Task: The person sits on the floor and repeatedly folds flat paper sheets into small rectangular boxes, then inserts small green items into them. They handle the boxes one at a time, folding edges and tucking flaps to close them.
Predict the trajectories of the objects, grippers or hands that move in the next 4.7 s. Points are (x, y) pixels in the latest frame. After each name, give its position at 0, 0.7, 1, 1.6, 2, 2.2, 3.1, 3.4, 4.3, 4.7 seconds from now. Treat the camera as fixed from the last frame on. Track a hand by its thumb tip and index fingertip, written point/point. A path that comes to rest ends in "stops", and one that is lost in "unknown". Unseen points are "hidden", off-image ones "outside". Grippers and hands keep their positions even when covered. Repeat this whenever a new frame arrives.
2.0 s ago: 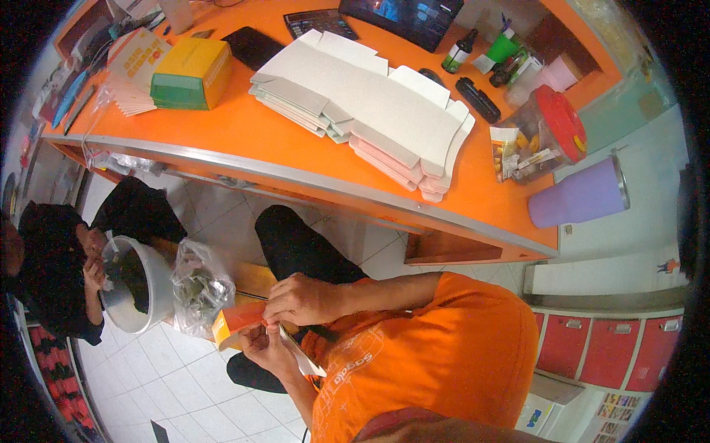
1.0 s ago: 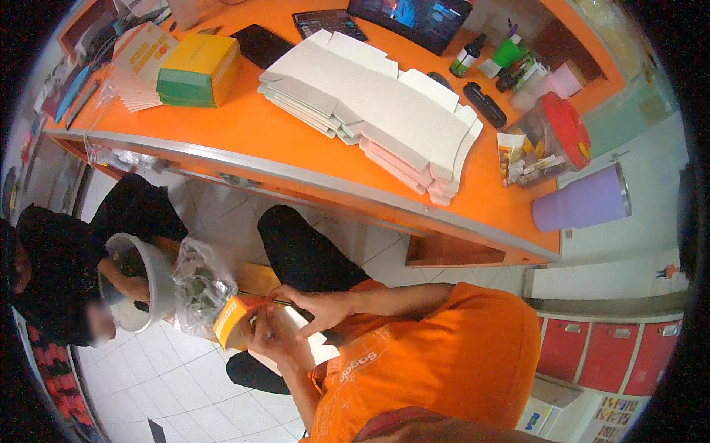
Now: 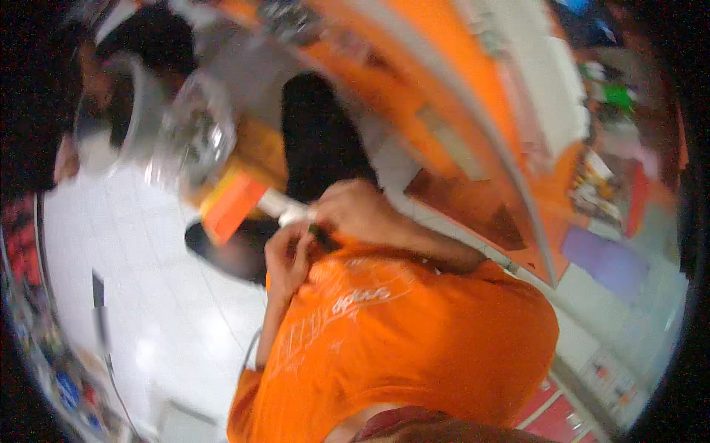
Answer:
orange, yellow and green paper box: (261, 205) (273, 188) (291, 180) (299, 180) (300, 174) (300, 175) (291, 181) (279, 183) (239, 191) (243, 189)
left hand: (308, 233)/(310, 231) (309, 221)/(317, 225) (318, 223)/(315, 226) (324, 220)/(324, 231) (324, 217)/(328, 230) (324, 217)/(329, 230) (323, 225)/(323, 216) (309, 222)/(309, 213) (288, 207)/(270, 186) (272, 209)/(283, 197)
right hand: (326, 216)/(316, 216) (318, 223)/(313, 212) (332, 224)/(336, 215) (329, 228)/(335, 218) (333, 221)/(338, 212) (330, 222)/(337, 213) (331, 227)/(334, 227) (319, 225)/(325, 221) (302, 222)/(302, 211) (299, 226)/(293, 202)

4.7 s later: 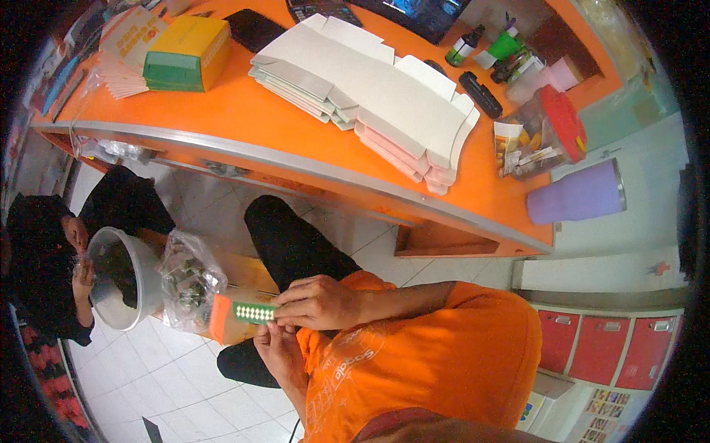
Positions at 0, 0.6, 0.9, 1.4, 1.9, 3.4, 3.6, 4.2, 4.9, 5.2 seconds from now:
orange, yellow and green paper box: (238, 317) (243, 315) (255, 326) (264, 314) (260, 319) (252, 315) (246, 320) (243, 317) (239, 319) (252, 316)
left hand: (268, 323)/(274, 311) (253, 322)/(223, 316) (241, 332)/(232, 326) (254, 312)/(256, 309) (259, 311)/(258, 306) (248, 318)/(252, 310) (254, 323)/(253, 313) (258, 332)/(240, 311) (248, 315)/(253, 312) (259, 321)/(261, 306)
right hand: (290, 328)/(276, 313) (273, 318)/(254, 308) (273, 316)/(262, 312) (273, 298)/(272, 292) (266, 306)/(263, 299) (266, 321)/(265, 312) (269, 331)/(267, 324) (273, 348)/(270, 341) (271, 325)/(266, 313) (273, 325)/(274, 311)

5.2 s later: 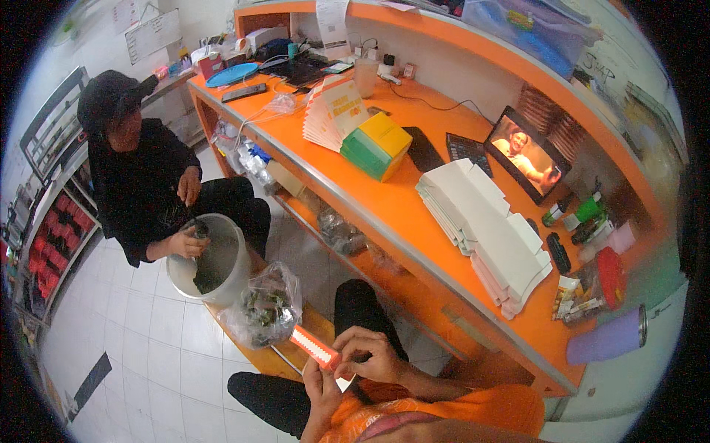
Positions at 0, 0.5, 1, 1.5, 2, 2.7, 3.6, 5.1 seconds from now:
orange, yellow and green paper box: (322, 354) (323, 351) (318, 345) (320, 370) (346, 372) (326, 376) (331, 382) (398, 243)
left hand: (324, 361)/(330, 353) (330, 355)/(334, 348) (321, 354)/(320, 346) (342, 373)/(340, 360) (299, 349)/(310, 352) (288, 347)/(295, 348) (310, 377)/(310, 369) (366, 254)/(344, 204)
right hand: (337, 369)/(345, 359) (334, 348)/(339, 334) (332, 344)/(326, 314) (331, 339)/(320, 338) (334, 330)/(330, 337) (320, 333)/(315, 335) (348, 368)/(346, 366) (368, 289)/(382, 230)

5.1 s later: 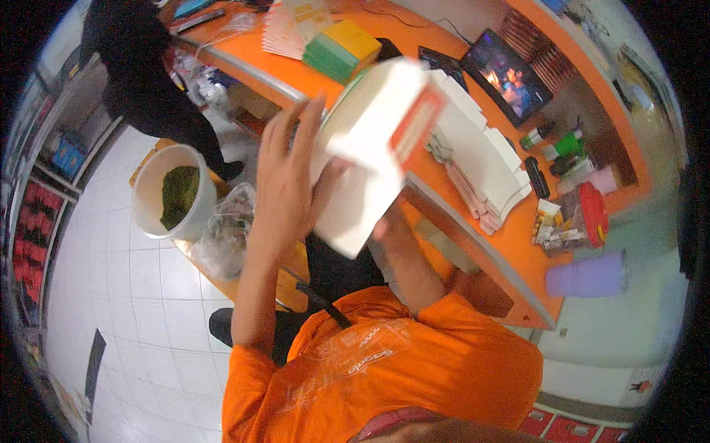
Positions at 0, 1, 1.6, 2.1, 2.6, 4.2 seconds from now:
orange, yellow and green paper box: (372, 144) (332, 39) (338, 28) stops
orange, yellow and green paper box blank with white inside: (479, 146) (479, 146) (479, 146) (467, 124) (286, 205) (285, 273)
left hand: (336, 155)/(310, 101) (317, 278)/(314, 263) (315, 271)/(315, 262) (319, 270)/(321, 261) (195, 280)/(203, 278) (314, 276)/(306, 271)
right hand: (340, 193)/(353, 133) (319, 62)/(329, 30) (399, 65)/(422, 63) (458, 87)/(464, 89) (310, 295)/(298, 279) (325, 265)/(325, 259)

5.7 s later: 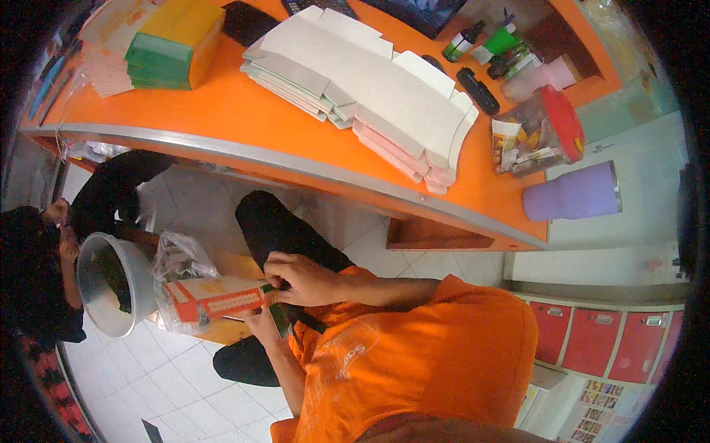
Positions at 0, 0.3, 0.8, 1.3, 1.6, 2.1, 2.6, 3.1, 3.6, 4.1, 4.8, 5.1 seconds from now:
orange, yellow and green paper box blank with white inside: (227, 299) (244, 302) (259, 296) (251, 315) (251, 309) (254, 298) (253, 290) (256, 290) (255, 285) (252, 286) (235, 313) (207, 310)
left hand: (260, 295)/(256, 288) (323, 319)/(273, 281) (295, 308)/(291, 306) (290, 310)/(296, 305) (292, 312)/(298, 307) (290, 311)/(294, 305) (288, 307)/(294, 302) (290, 307)/(295, 299) (291, 304)/(298, 299) (289, 305)/(284, 296) (279, 307)/(269, 297) (265, 312)/(233, 304)
right hand: (265, 304)/(277, 283) (285, 305)/(275, 275) (295, 282)/(296, 280) (291, 298)/(283, 293) (295, 303)/(292, 296) (295, 305)/(295, 298) (295, 298)/(295, 292) (299, 299)/(305, 290) (300, 295)/(313, 287) (297, 299)/(312, 288) (279, 316)/(286, 292) (261, 322)/(248, 282)

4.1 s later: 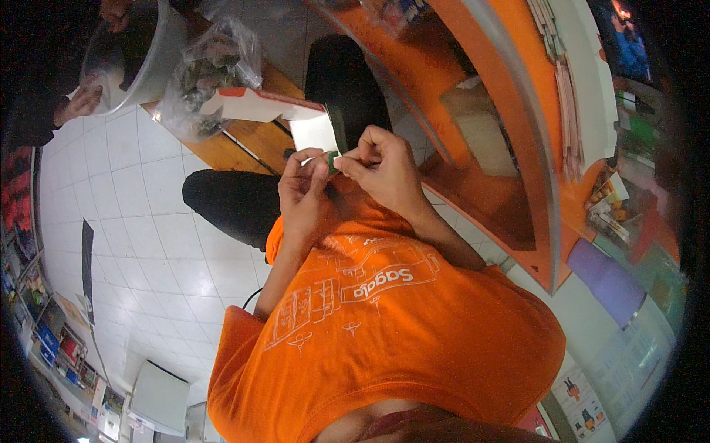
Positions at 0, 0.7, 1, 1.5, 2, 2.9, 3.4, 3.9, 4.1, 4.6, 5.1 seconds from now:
orange, yellow and green paper box blank with white inside: (300, 117) (261, 135) (238, 109) (289, 141) (303, 162) (301, 153) (288, 136) (302, 105) (281, 132) (287, 148) (289, 163)
left hand: (326, 162)/(325, 151) (312, 158)/(307, 141) (304, 152)/(272, 122) (274, 140)/(254, 112) (280, 131)/(278, 128) (301, 130)/(302, 126) (287, 139)/(281, 117) (298, 132)/(293, 112) (297, 119)/(303, 119) (325, 155)/(315, 139) (303, 153)/(287, 135)
right hand: (341, 162)/(368, 161) (315, 167)/(342, 147) (301, 161)/(318, 105) (327, 150)/(312, 125) (329, 114)/(329, 105) (320, 133)/(322, 124) (311, 149)/(311, 142) (309, 140)/(340, 121) (302, 153)/(321, 121) (326, 130)/(323, 111) (338, 141)/(321, 118)

